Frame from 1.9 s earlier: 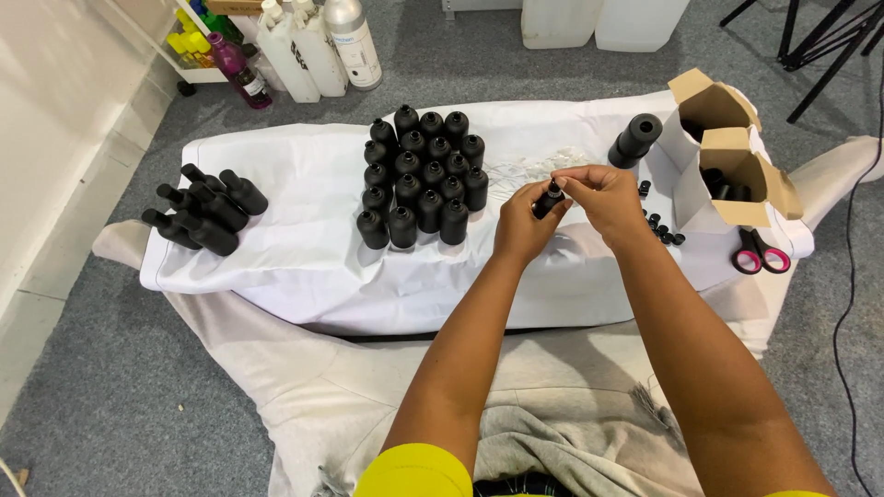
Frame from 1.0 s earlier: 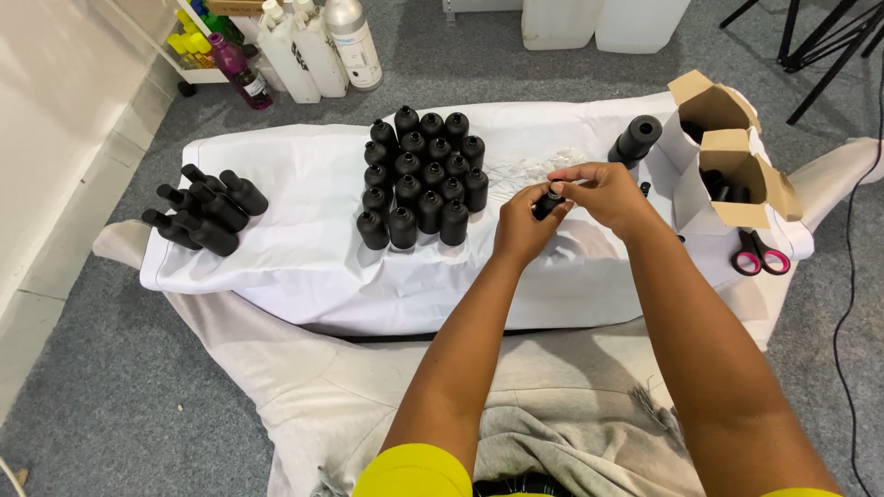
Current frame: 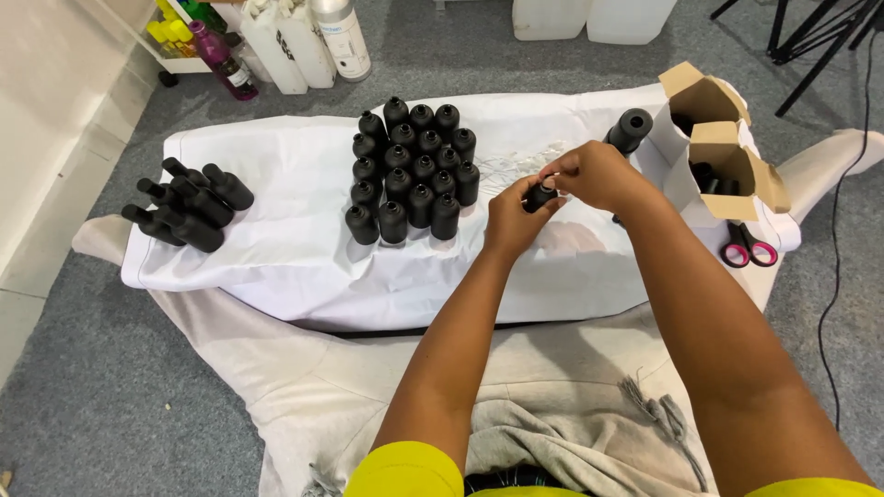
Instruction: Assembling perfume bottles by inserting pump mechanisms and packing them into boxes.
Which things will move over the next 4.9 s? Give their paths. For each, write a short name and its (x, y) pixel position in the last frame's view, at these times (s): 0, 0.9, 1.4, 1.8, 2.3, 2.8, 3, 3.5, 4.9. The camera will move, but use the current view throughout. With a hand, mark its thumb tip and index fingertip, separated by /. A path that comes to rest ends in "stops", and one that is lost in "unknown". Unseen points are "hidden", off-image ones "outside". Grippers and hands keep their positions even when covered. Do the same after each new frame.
small black collar ring: (547, 188) (551, 190) (550, 166) (545, 159) (541, 165) stops
left hand: (562, 205)/(550, 184) (564, 217)/(550, 184) (569, 202)/(542, 149) (563, 185)/(550, 148) (557, 186)/(542, 156) (556, 191)/(543, 160) (559, 191)/(543, 157) (564, 195)/(542, 143) (569, 195)/(557, 163)
right hand: (554, 187)/(552, 174) (554, 190)/(553, 178) (564, 150)/(554, 154) (569, 160)/(548, 155) (556, 161)/(539, 159) (554, 157)/(542, 171) (550, 153)/(537, 163) (551, 163)/(540, 170) (634, 135)/(641, 103)

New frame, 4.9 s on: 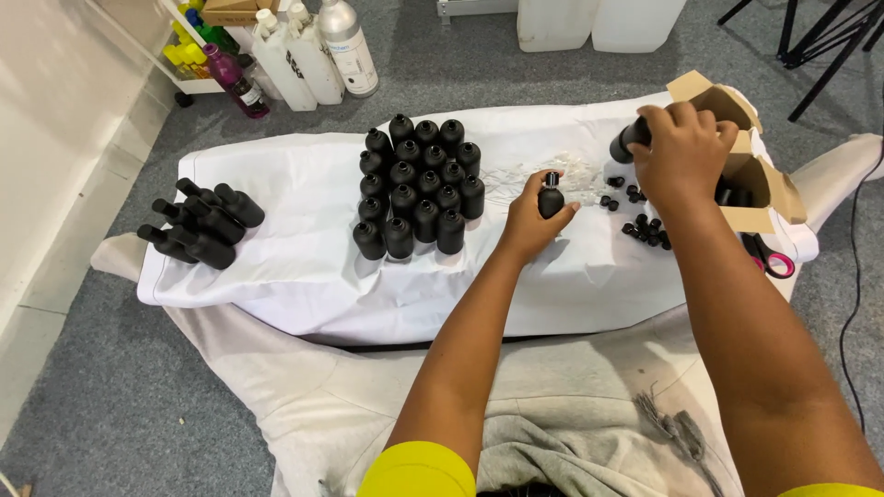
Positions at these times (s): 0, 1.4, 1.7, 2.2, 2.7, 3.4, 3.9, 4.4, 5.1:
small black collar ring: (551, 179) (554, 183) (556, 188) (553, 193) (562, 198) (555, 199) hidden hidden hidden
black cylindrical pressing tool: (633, 139) (605, 207) (604, 208) (618, 198) (618, 195) (584, 166) (561, 173) (569, 168) (559, 149)
left hand: (574, 208)/(561, 175) (576, 206)/(566, 194) (577, 203)/(567, 187) (566, 202)/(558, 182) (577, 217)/(568, 187) (569, 218)/(557, 189) (570, 218)/(557, 199) (570, 221)/(559, 204) (569, 212)/(558, 208)
right hand: (639, 147)/(646, 115) (574, 187)/(564, 174) (572, 193)/(562, 178) (591, 168)/(589, 158) (592, 162)/(590, 154) (588, 114)/(586, 114) (552, 131)/(554, 133) (560, 137)/(578, 125) (547, 130)/(561, 112)

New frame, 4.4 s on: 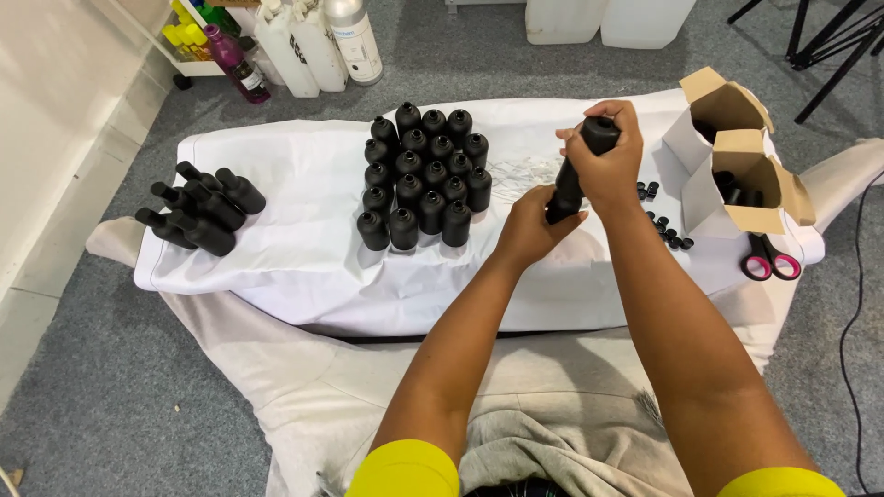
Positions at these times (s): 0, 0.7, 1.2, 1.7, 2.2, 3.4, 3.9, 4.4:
black cylindrical pressing tool: (581, 163) (570, 144) (569, 148) (571, 151) (573, 152) (575, 149) (579, 152) (560, 152)
right hand: (572, 131)/(592, 119) (558, 124)/(573, 106) (560, 130)/(573, 113) (562, 131)/(575, 115) (565, 133)/(581, 116) (585, 105)/(587, 111) (575, 112)/(586, 113) (546, 125)/(554, 116)

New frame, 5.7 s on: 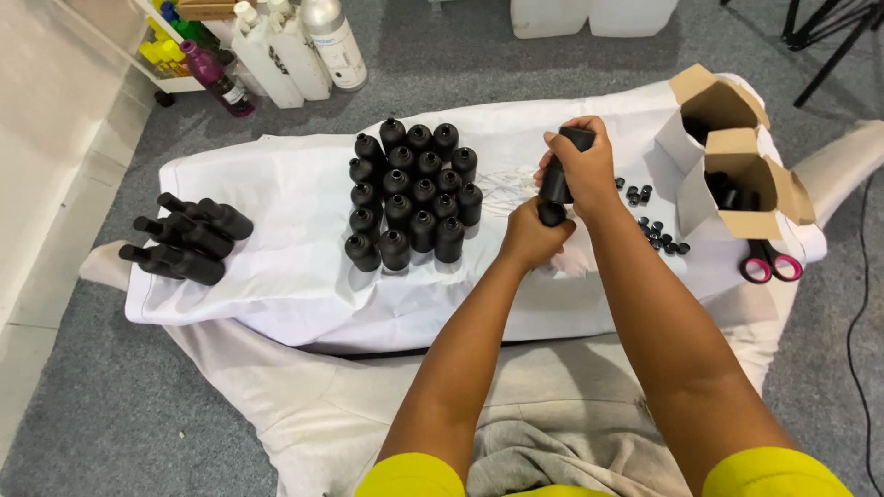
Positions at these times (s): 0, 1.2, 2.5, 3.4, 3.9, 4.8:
matte black perfume bottle: (550, 214) (559, 211) (567, 214) (566, 217) (568, 212) (570, 219)
black cylindrical pressing tool: (565, 164) (624, 167) (579, 146) (580, 154) (582, 155) (592, 159)
left hand: (568, 228)/(560, 223) (571, 205)/(564, 194) (592, 217)/(588, 207) (584, 225)/(581, 220) (588, 223)/(581, 221) (589, 230)/(591, 225)
right hand: (551, 132)/(567, 127) (622, 133)/(647, 135) (569, 115)/(570, 112) (563, 129)/(579, 124) (567, 129)/(579, 122) (587, 114)/(597, 117)

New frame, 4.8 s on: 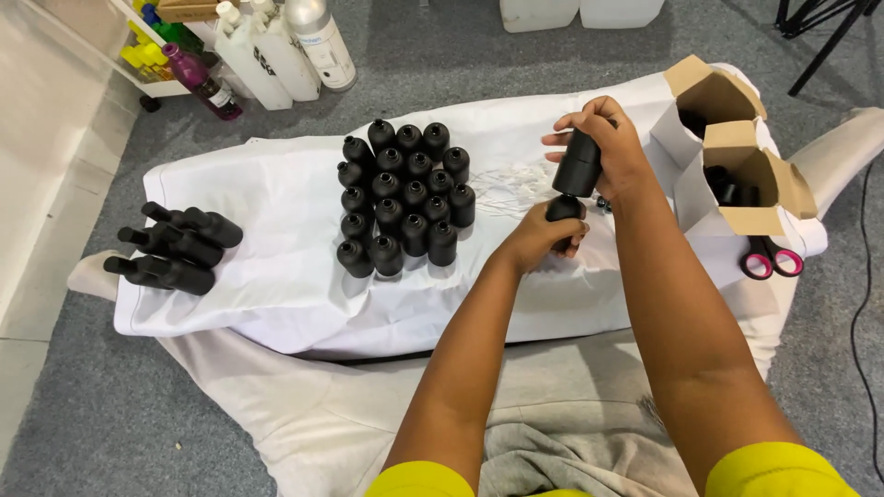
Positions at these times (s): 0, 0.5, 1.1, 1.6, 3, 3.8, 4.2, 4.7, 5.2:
black cylindrical pressing tool: (583, 157) (571, 157) (573, 153) (571, 155) (617, 110) (585, 134) (572, 143) (554, 148) (555, 150)
left hand: (581, 230)/(583, 225) (581, 227)/(576, 220) (579, 219)/(575, 216) (575, 220)/(571, 213) (577, 213)/(582, 193) (580, 209)/(577, 205) (578, 204)/(577, 203) (570, 204)/(567, 202) (571, 207)/(565, 209)
right hand: (577, 111)/(587, 115) (555, 122)/(560, 116) (559, 123)/(566, 115) (555, 125)/(564, 118) (614, 64)/(628, 57) (582, 88)/(587, 84) (561, 97)/(562, 102) (539, 121)/(545, 113) (538, 128)/(547, 117)

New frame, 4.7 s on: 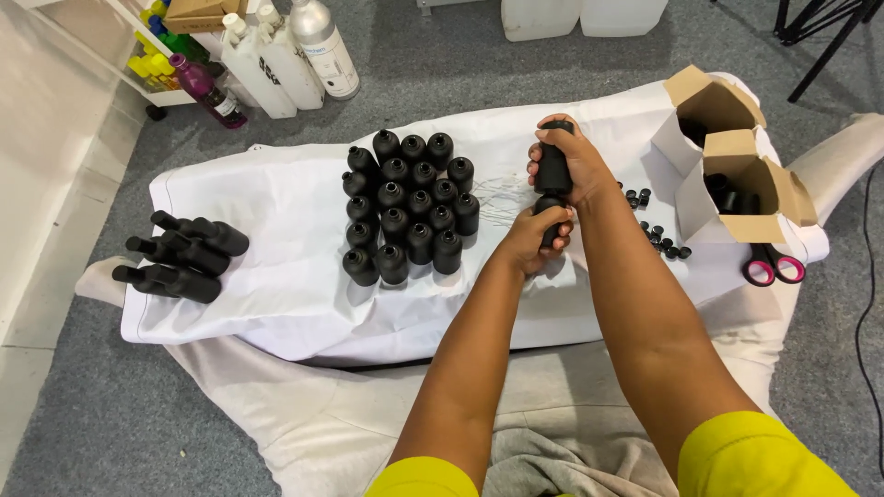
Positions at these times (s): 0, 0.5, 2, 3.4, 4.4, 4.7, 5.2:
black cylindrical pressing tool: (554, 157) (555, 160) (625, 139) (563, 160) (565, 163) (571, 149) (624, 136)
left hand: (570, 212)/(568, 210) (572, 216)/(566, 218) (544, 193)/(568, 187) (574, 224)/(573, 218) (572, 227)/(570, 218) (570, 218)/(569, 201) (566, 203)/(572, 188)
right hand: (539, 132)/(545, 123) (538, 138)/(546, 127) (655, 93)/(653, 87) (553, 126)/(555, 120) (550, 128)/(562, 125) (568, 132)/(580, 103) (657, 96)/(646, 90)

